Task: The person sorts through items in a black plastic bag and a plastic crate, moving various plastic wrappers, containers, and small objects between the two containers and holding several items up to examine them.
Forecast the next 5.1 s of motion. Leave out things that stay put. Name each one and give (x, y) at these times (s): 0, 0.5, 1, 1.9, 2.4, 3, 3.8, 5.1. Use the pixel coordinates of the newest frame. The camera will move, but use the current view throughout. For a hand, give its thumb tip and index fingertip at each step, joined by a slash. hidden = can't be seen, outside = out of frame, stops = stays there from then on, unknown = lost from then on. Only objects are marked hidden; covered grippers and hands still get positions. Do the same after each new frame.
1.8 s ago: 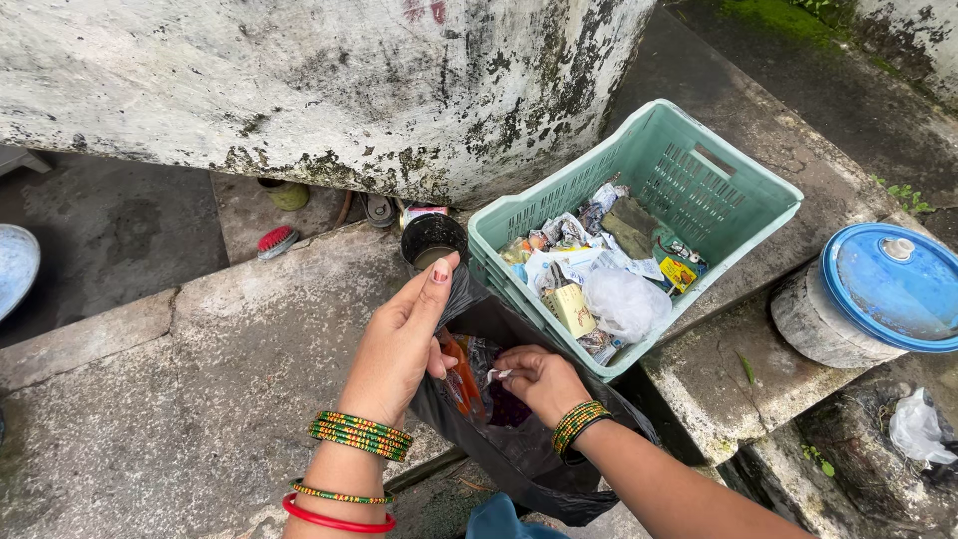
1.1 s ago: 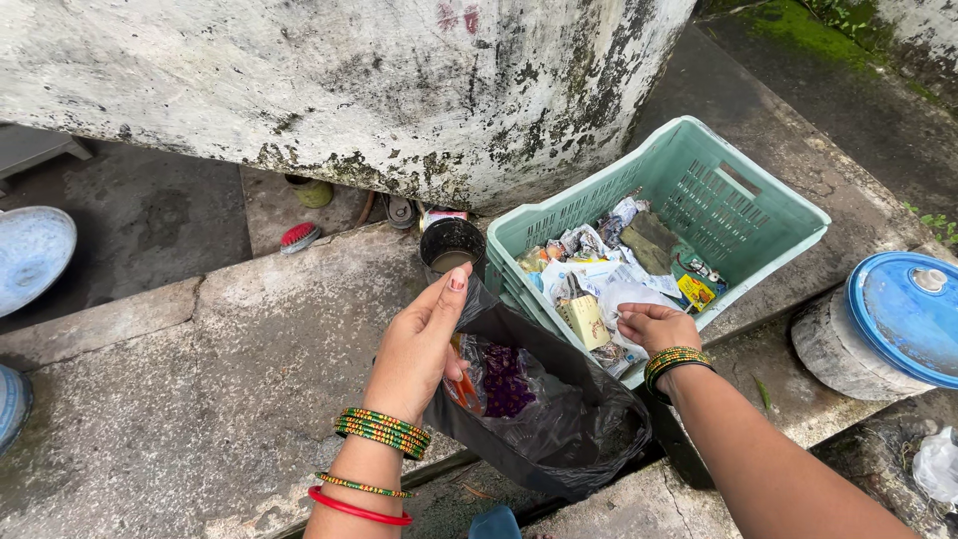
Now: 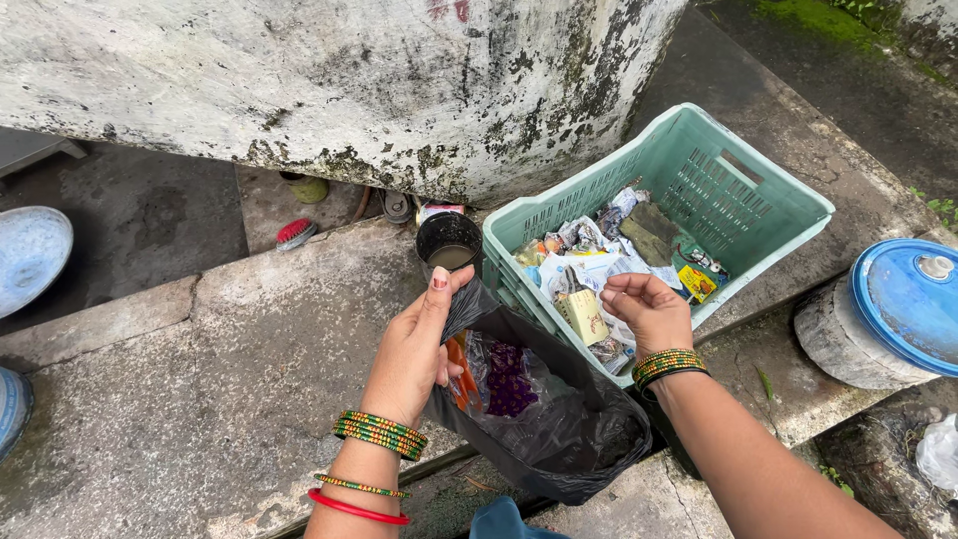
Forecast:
black plastic bag: (546, 409) (544, 432) (544, 447) (540, 432) (534, 434) (539, 433) (544, 433) (562, 441)
clear plastic wrapper with purple and orange print: (498, 379) (498, 379) (500, 368) (501, 358) (471, 361) (479, 373) (487, 393) (498, 404)
left hand: (441, 275)/(473, 275) (450, 277)/(479, 278) (451, 280)/(484, 278) (450, 267)/(490, 267) (430, 281)/(467, 283) (448, 287)/(478, 285) (460, 287)/(491, 284) (479, 296)/(505, 291)
right hand: (612, 295)/(614, 282) (512, 368)/(504, 361) (482, 421)/(472, 403) (482, 415)/(471, 396) (516, 376)/(508, 362) (518, 387)/(519, 366) (515, 393)/(503, 388) (515, 366)/(505, 367)

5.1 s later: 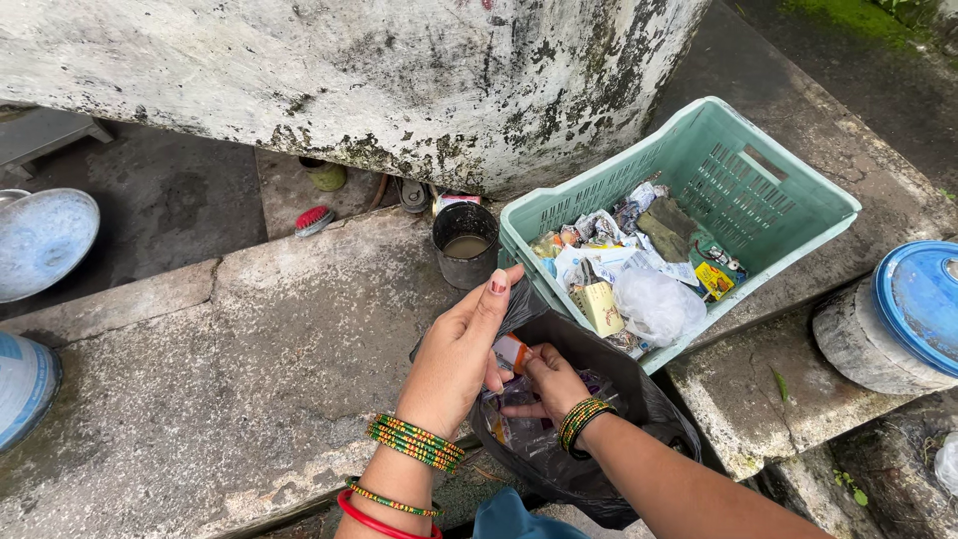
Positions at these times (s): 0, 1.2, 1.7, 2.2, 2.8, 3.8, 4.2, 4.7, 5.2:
black plastic bag: (576, 427) (582, 404) (594, 416) (533, 440) (539, 451) (557, 373) (576, 364) stops
clear plastic wrapper with purple and orange print: (512, 389) (540, 363) (548, 367) (512, 383) (533, 383) (722, 222) (713, 201) (664, 243) (664, 251)
left hand: (496, 279)/(521, 277) (502, 275)/(524, 271) (500, 275)/(524, 268) (482, 276)/(498, 267) (477, 268)/(491, 259) (485, 245)/(489, 234) (484, 248)/(484, 238) (485, 256)/(481, 245) (492, 255)/(488, 245)
right hand: (527, 355)/(517, 356) (522, 433)/(493, 403) (526, 407)/(518, 372) (536, 371)/(540, 342) (556, 360)/(551, 324) (768, 208)/(766, 188) (738, 215)/(759, 202) (665, 281)/(670, 263) (629, 319)/(643, 271)

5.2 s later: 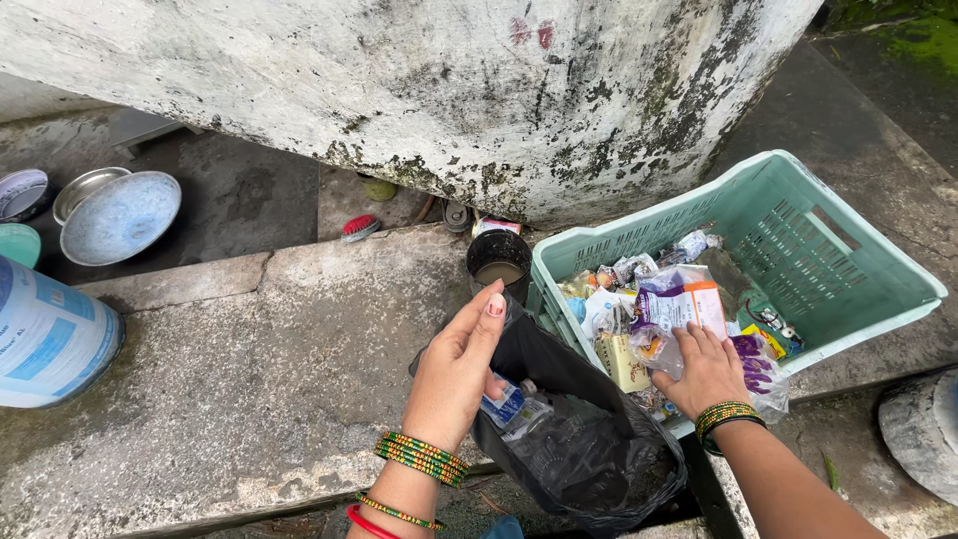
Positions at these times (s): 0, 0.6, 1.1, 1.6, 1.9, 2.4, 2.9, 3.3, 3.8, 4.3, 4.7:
black plastic bag: (572, 431) (576, 438) (571, 437) (566, 438) (566, 438) (562, 445) (553, 462) (551, 474) (556, 507) (538, 538) (538, 533)
clear plastic wrapper with purple and orange print: (696, 317) (687, 314) (682, 303) (661, 309) stops
left hand: (498, 305)/(502, 289) (497, 307)/(501, 289) (496, 303)/(503, 290) (493, 309)/(500, 294) (491, 312)/(498, 295) (493, 313)/(498, 295) (491, 326)/(496, 302) (485, 331)/(495, 307) (487, 335)/(499, 309) (493, 342)/(510, 313) (497, 355)/(519, 322)
right hand: (657, 376)/(679, 326) (673, 362)/(719, 322) (660, 379)/(680, 351) (674, 364)/(695, 337) (674, 366)/(693, 338) (673, 366)/(693, 335) (673, 376)/(695, 342) (662, 370)/(685, 330) (620, 371)/(635, 326) (530, 448)/(523, 422) (547, 474)/(534, 447)

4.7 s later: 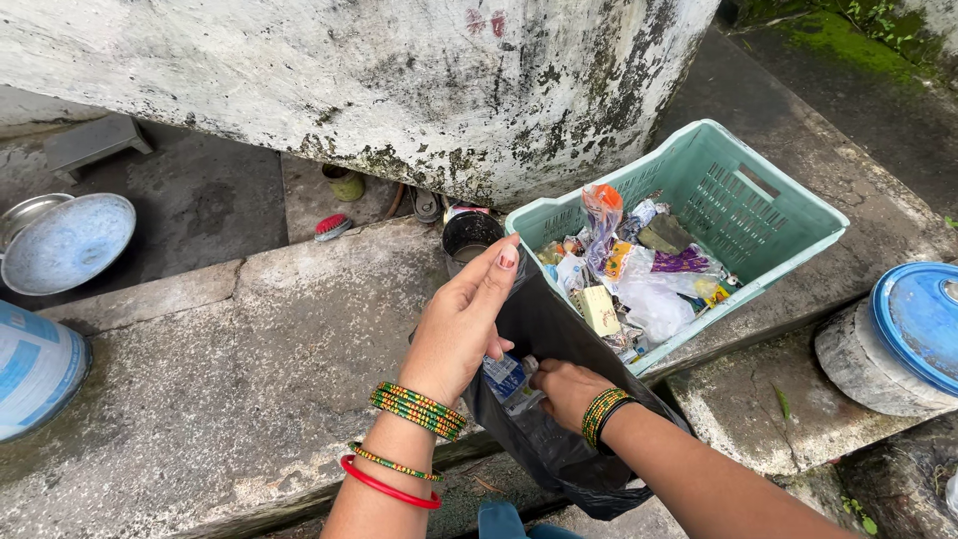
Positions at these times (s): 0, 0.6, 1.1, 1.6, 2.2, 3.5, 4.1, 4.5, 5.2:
black plastic bag: (557, 404) (572, 393) (577, 372) (571, 373) (564, 390) (557, 352) (576, 348) stops
small blue and white wrapper: (506, 376) (506, 376) (529, 382) (537, 383) (527, 360) (580, 252) (654, 290) (626, 289) (626, 289)
left hand: (509, 256)/(519, 243) (522, 254)/(540, 240) (519, 250)/(540, 242) (517, 246)/(540, 241) (521, 243)/(530, 231) (492, 215)/(491, 209) (500, 214)/(497, 207) stops
right hand: (548, 406)/(532, 387) (531, 438)/(540, 431) (544, 441)/(547, 406) (552, 440)/(547, 403) (531, 417)/(536, 371) (635, 287)/(626, 280) (685, 309)/(675, 311) (688, 303)/(653, 313) (671, 311)/(662, 317)

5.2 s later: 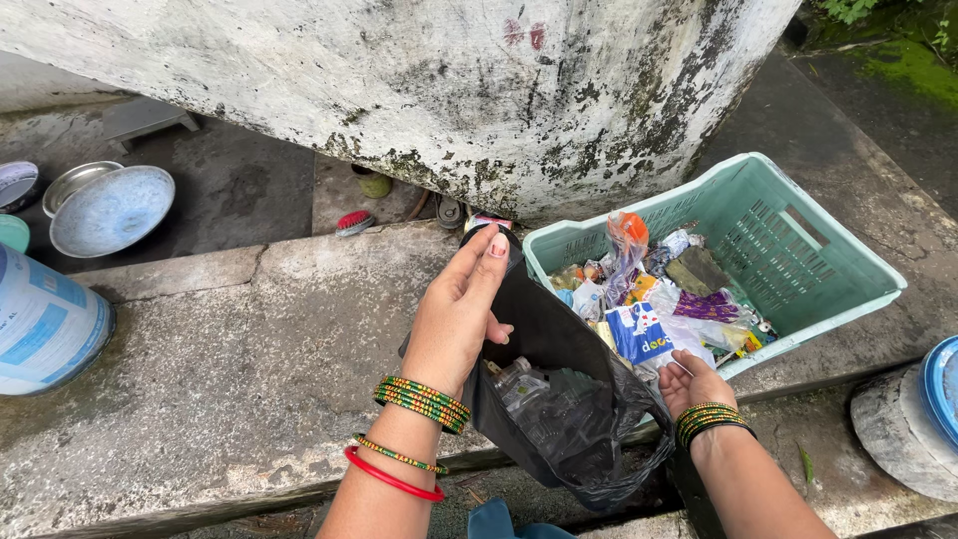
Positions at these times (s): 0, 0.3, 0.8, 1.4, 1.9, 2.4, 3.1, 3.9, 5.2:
black plastic bag: (560, 397) (563, 401) (555, 407) (523, 417) (519, 427) (537, 421) (558, 414) (536, 417) (538, 427)
left hand: (498, 249)/(495, 231) (496, 251)/(495, 234) (489, 256)/(495, 244) (468, 257)/(479, 241) (475, 268)/(488, 249) (497, 274)/(513, 261) (514, 271)/(538, 257) (532, 265)/(555, 260) (504, 279)/(534, 260)
right hand: (685, 354)/(675, 358) (687, 329)/(673, 330) (682, 314)/(661, 313) (587, 339)/(560, 340) (549, 408)/(554, 386) (546, 419)/(549, 398) (538, 403)/(531, 383) (517, 429)/(508, 412) (521, 426)/(511, 405)

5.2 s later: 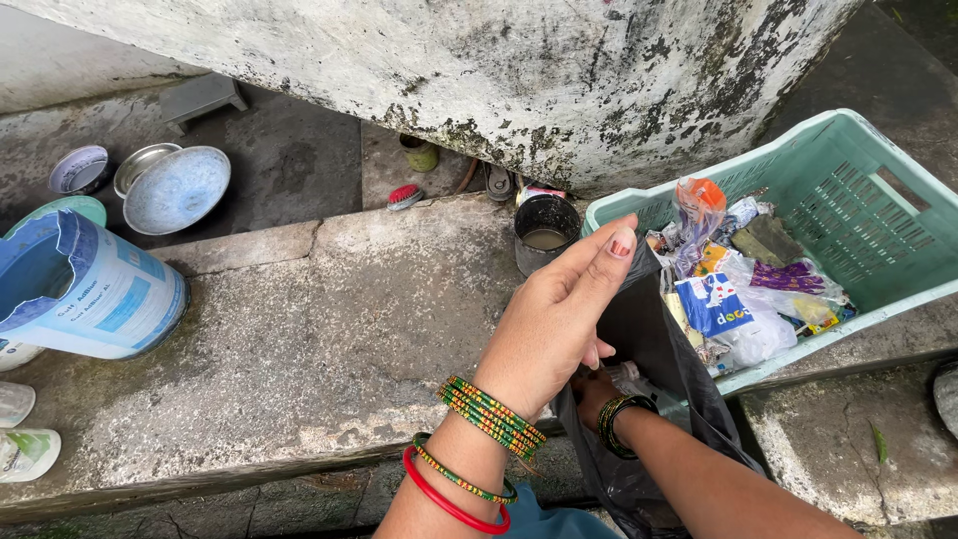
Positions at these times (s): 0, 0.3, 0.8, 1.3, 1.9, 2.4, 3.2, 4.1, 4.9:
black plastic bag: (651, 397) (644, 393) (633, 394) (639, 390) (631, 403) (628, 400) (597, 364) (601, 374) (601, 370)
flat gray rectangular piece: hidden hidden hidden hidden hidden hidden (705, 283) (708, 312) (696, 319)
left hand: (621, 240)/(636, 224) (613, 232)/(626, 216) (605, 233)/(620, 218) (613, 238)/(629, 224) (602, 245)/(615, 228) (594, 232)/(601, 212) (545, 211)/(547, 198) (557, 225)/(544, 207) (555, 236)/(549, 218)
right hand: (582, 403)/(570, 382) (570, 396)/(568, 373) (576, 398)/(564, 384) (578, 395)/(576, 372) (576, 374)/(585, 355) (575, 344)/(579, 329) (751, 280)/(749, 260) (723, 342)/(723, 329) (732, 296)/(739, 280)

